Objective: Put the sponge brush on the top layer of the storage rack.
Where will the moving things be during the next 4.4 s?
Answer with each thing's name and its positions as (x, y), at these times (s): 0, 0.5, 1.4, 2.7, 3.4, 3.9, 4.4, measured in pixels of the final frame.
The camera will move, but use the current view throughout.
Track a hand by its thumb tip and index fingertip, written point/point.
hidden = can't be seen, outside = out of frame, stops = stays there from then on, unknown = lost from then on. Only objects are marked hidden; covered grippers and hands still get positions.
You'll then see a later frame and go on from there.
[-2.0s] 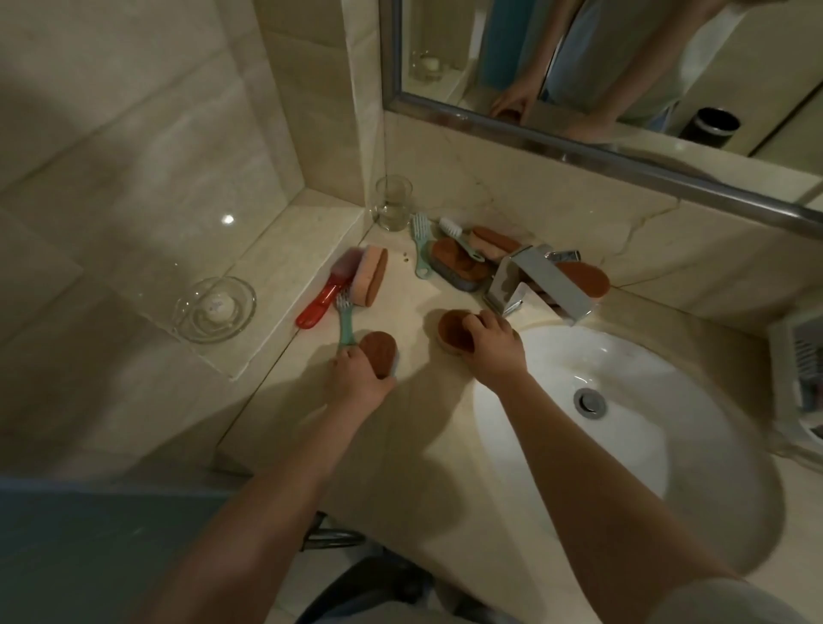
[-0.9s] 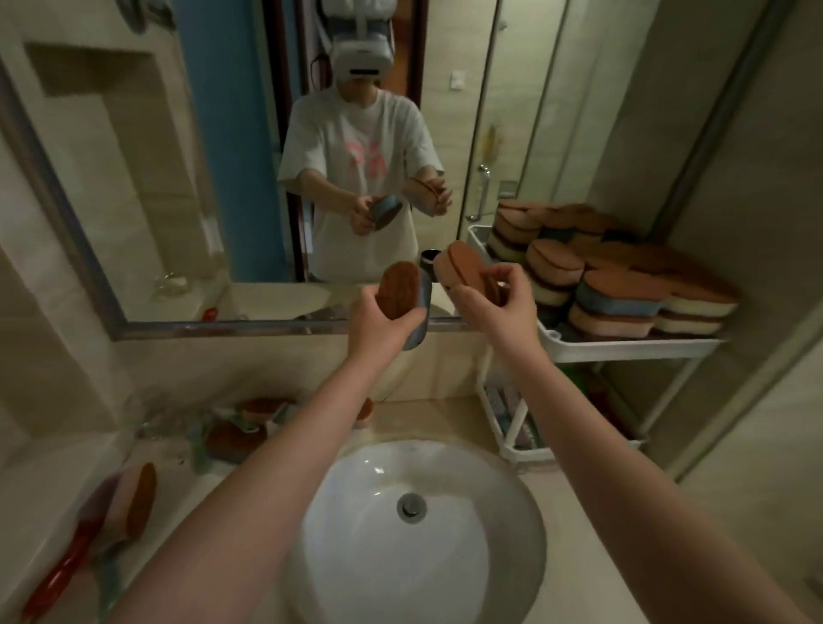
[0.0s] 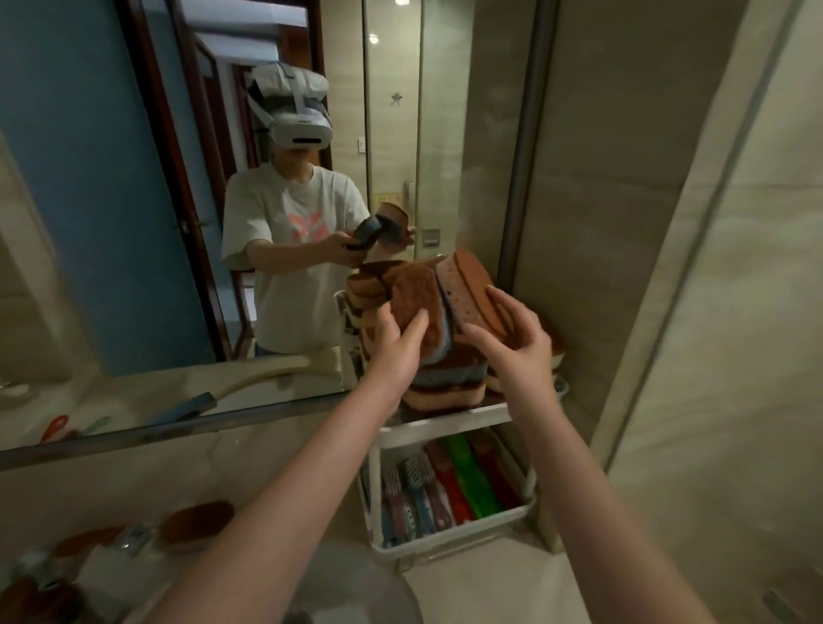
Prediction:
blue and brown sponge: (419, 309) (423, 295) (466, 289) (481, 301) stops
pink and brown sponge: (472, 296) (521, 286) (518, 300) stops
left hand: (426, 305)/(400, 291) (418, 288)/(400, 281) (467, 278)/(445, 281) (330, 317)/(322, 327) outside outside outside
right hand: (463, 323)/(486, 289) (508, 291)/(532, 277) (523, 333)/(527, 338) (375, 347)/(380, 347) outside outside outside

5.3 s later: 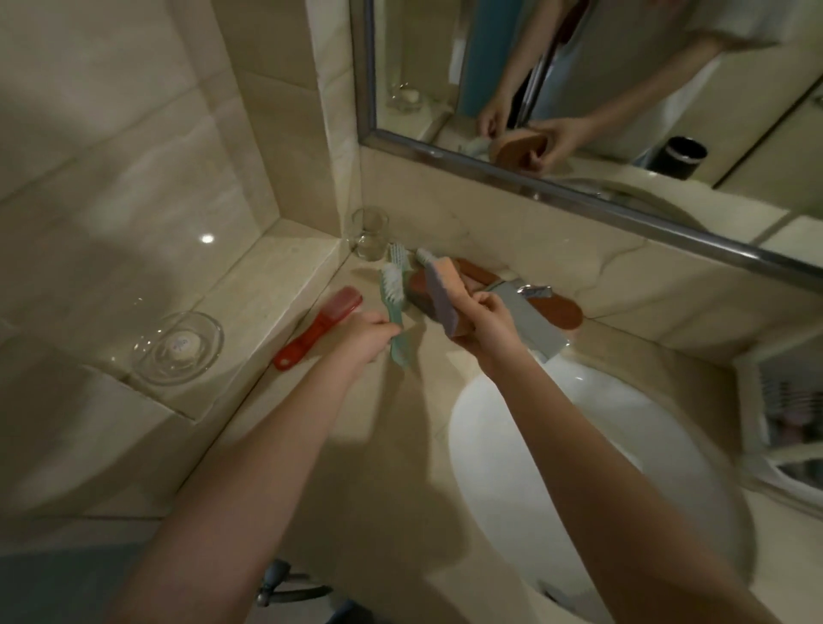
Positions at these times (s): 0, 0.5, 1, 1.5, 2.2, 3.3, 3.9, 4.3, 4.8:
pink and brown sponge: (446, 295) (768, 239) outside outside outside stops
mint green brush: (395, 309) (630, 224) outside outside outside outside outside outside hidden
left hand: (399, 329)/(399, 334) (623, 255)/(621, 263) outside outside outside outside outside (782, 446)/(767, 437) (501, 364)/(507, 370)
right hand: (447, 294)/(473, 306) (795, 243)/(788, 250) outside outside outside outside outside outside (628, 380)/(622, 365)

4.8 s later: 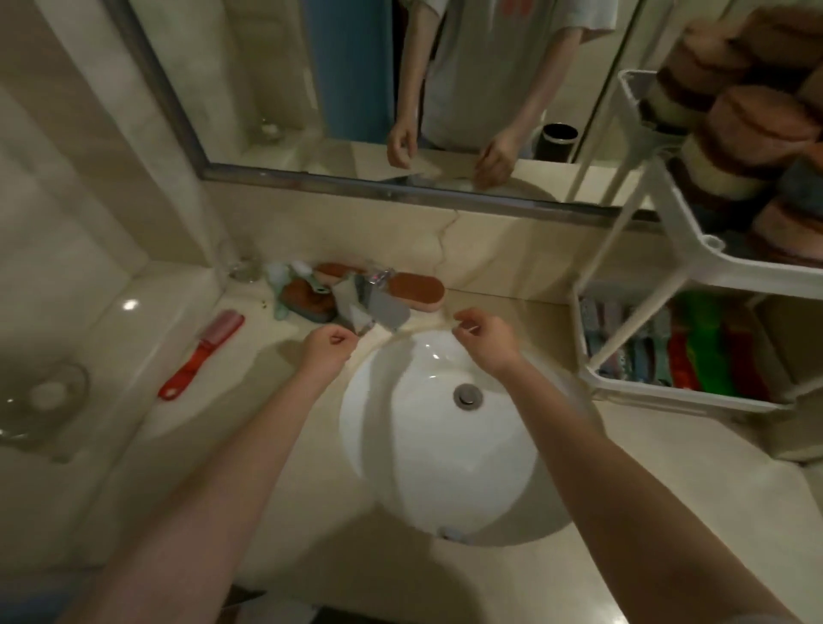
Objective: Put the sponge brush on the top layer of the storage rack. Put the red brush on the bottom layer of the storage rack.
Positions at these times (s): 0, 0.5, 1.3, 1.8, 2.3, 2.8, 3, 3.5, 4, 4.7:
red brush: (202, 354) (193, 341) (207, 347) (218, 313) (370, 227) (635, 156) (685, 120) (673, 107) (667, 146) (632, 356)
blue and brown sponge: (309, 301) (309, 301) (301, 306) (288, 273) (440, 189) (755, 98) (808, 61) (768, 80) (769, 89) (769, 89)
left hand: (353, 342)/(356, 345) (224, 351)/(213, 350) (210, 365)/(200, 368) (233, 324)/(228, 328) (382, 240)/(371, 245) (634, 169)/(627, 183) (687, 129)/(672, 149) (677, 113)/(663, 132) (671, 156)/(669, 167) (630, 374)/(629, 377)
right hand: (456, 328)/(455, 319) (318, 351)/(325, 344) (292, 318)/(305, 294) (269, 281)/(301, 271) (423, 187)/(462, 170) (775, 81)/outside outside (773, 49)/outside (796, 75)/(813, 74) (639, 415)/(641, 422)

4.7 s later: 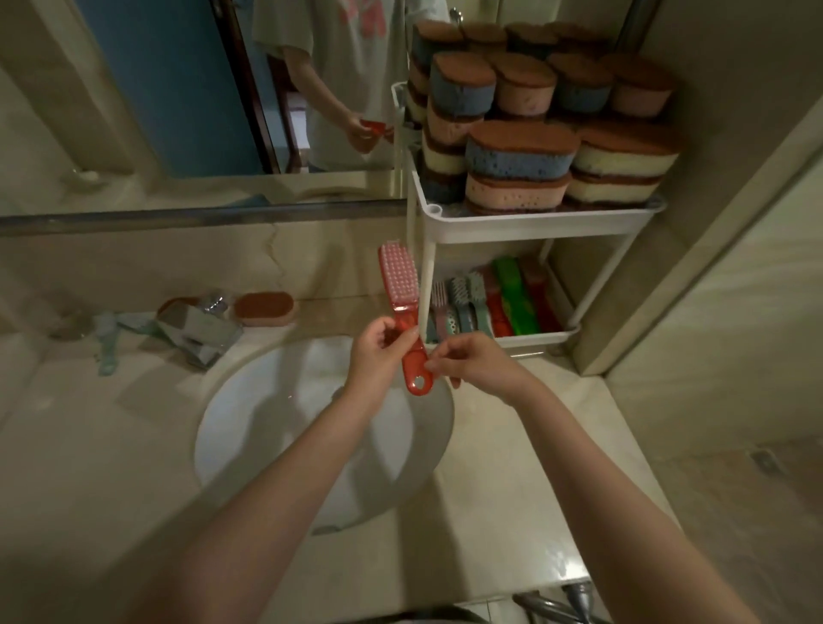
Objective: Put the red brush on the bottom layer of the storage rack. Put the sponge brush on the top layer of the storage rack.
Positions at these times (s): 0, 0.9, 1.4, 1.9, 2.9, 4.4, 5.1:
red brush: (406, 316) (513, 304) (495, 294) stops
pink and brown sponge: (265, 309) (265, 309) (265, 309) (265, 309) (256, 304) (265, 274) (297, 144)
mint green brush: (107, 342) (107, 342) (107, 342) (107, 342) (104, 336) (135, 306) (239, 161)
left hand: (415, 332)/(408, 334) (480, 331)/(469, 333) (471, 337)/(458, 340) (429, 346)/(428, 349) (116, 342)/(106, 348) (133, 327)/(116, 339) (240, 188)/(238, 205)
right hand: (426, 365)/(426, 370) (523, 347)/(529, 349) (513, 323)/(526, 322) (482, 334)/(489, 343) (252, 314)/(256, 294) (239, 281)/(270, 269) (283, 162)/(309, 133)

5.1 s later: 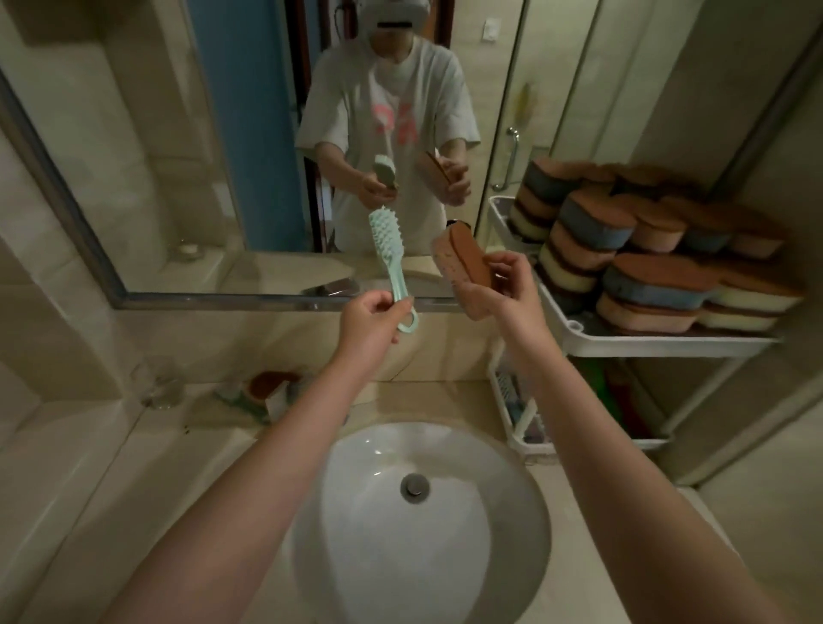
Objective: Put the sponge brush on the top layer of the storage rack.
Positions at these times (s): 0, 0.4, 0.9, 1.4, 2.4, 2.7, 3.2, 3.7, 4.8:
pink and brown sponge: (463, 264) (642, 221) (761, 239) (752, 256) (775, 258) stops
mint green brush: (393, 268) (561, 231) (670, 227) (678, 235) (607, 426) (608, 415) (575, 397) (572, 399) hidden
left hand: (409, 297)/(406, 311) (568, 265)/(562, 282) (669, 262)/(669, 278) (680, 270)/(676, 284) (617, 453)/(607, 452) (605, 430)/(604, 441) (546, 396)/(528, 387) (539, 405)/(530, 400) (232, 401)/(227, 412)
right hand: (462, 282)/(483, 258) (647, 254)/(675, 211) (785, 254)/(792, 215) (787, 266)/(765, 229) (631, 475)/(630, 494) (620, 461)/(626, 477) (582, 430)/(592, 435) (574, 421)/(579, 431) (279, 384)/(280, 375)

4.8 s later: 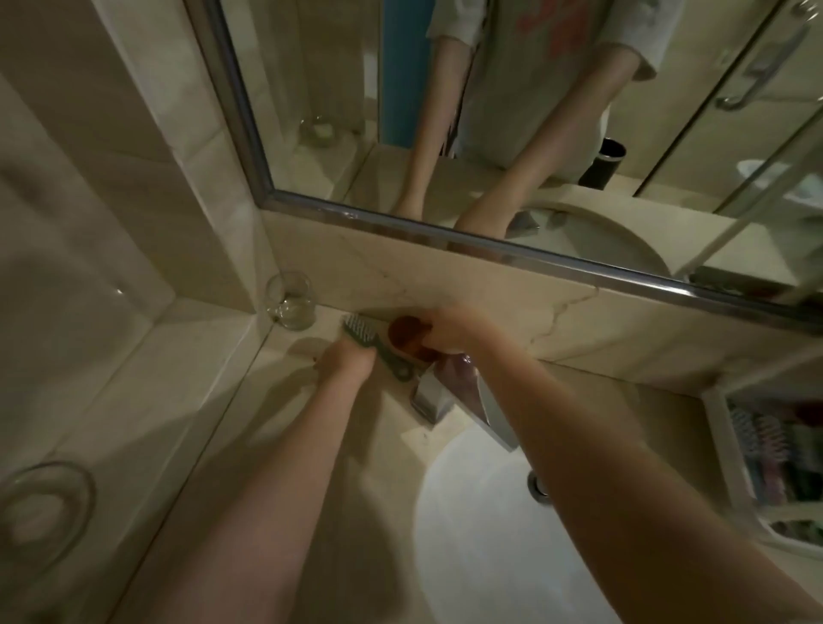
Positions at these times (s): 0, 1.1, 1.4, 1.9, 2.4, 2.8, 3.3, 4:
pink and brown sponge: (415, 338) (399, 313) (425, 287) (653, 280) outside outside outside outside
mint green brush: (375, 345) (350, 324) (363, 316) (500, 325) outside outside outside outside
left hand: (370, 348)/(361, 357) (360, 300)/(350, 309) (369, 278)/(360, 288) (531, 284)/(522, 297) outside outside outside outside
right hand: (432, 346)/(430, 331) (382, 325)/(412, 295) (416, 310)/(444, 287) (640, 314)/(686, 284) outside outside outside outside

